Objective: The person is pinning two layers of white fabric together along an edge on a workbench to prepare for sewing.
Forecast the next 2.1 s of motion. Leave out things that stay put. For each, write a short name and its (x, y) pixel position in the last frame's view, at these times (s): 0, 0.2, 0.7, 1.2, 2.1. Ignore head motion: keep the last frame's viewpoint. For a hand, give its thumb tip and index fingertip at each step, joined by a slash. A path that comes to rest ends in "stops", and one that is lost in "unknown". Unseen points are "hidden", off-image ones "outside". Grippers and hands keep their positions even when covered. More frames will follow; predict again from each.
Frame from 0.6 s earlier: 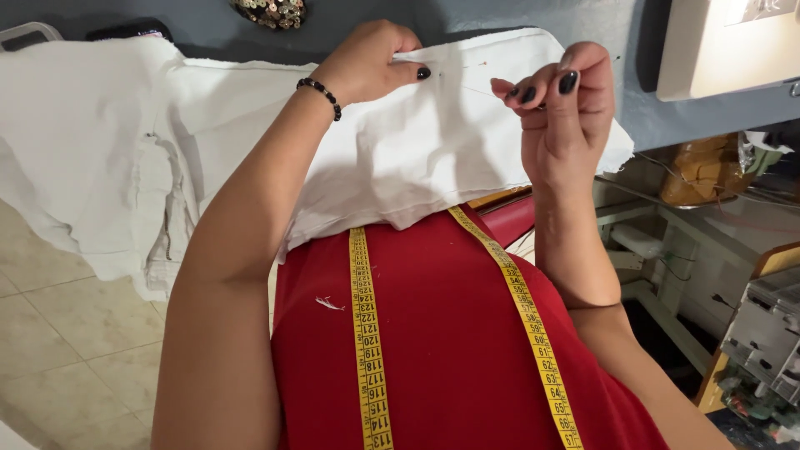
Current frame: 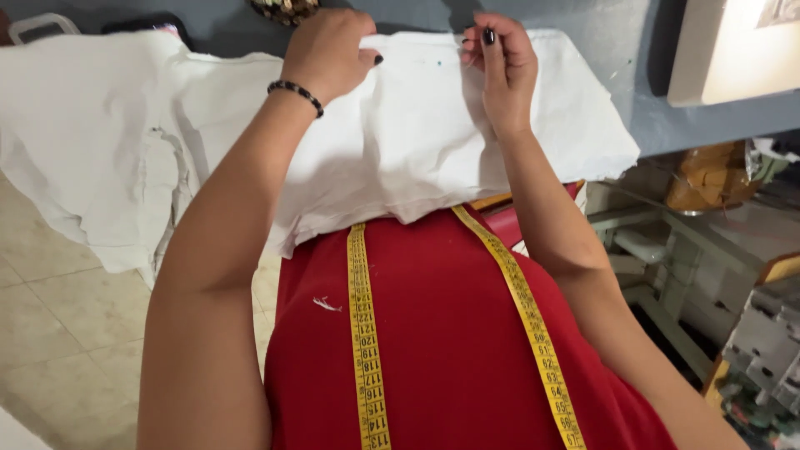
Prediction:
white fabric garment: (328, 143) (329, 143) (329, 147) (331, 149) (335, 158)
thin metal sewing pin: (476, 27) (468, 36) (422, 67) (410, 72) (417, 73)
left hand: (374, 54)/(369, 40) (385, 61)/(370, 49) (392, 68)/(384, 77) (400, 73)/(389, 79) (406, 77)/(389, 74)
right hand: (485, 36)/(473, 25) (483, 47)/(477, 15) (444, 74)/(430, 65) (426, 68)/(418, 65) (419, 76)/(423, 67)

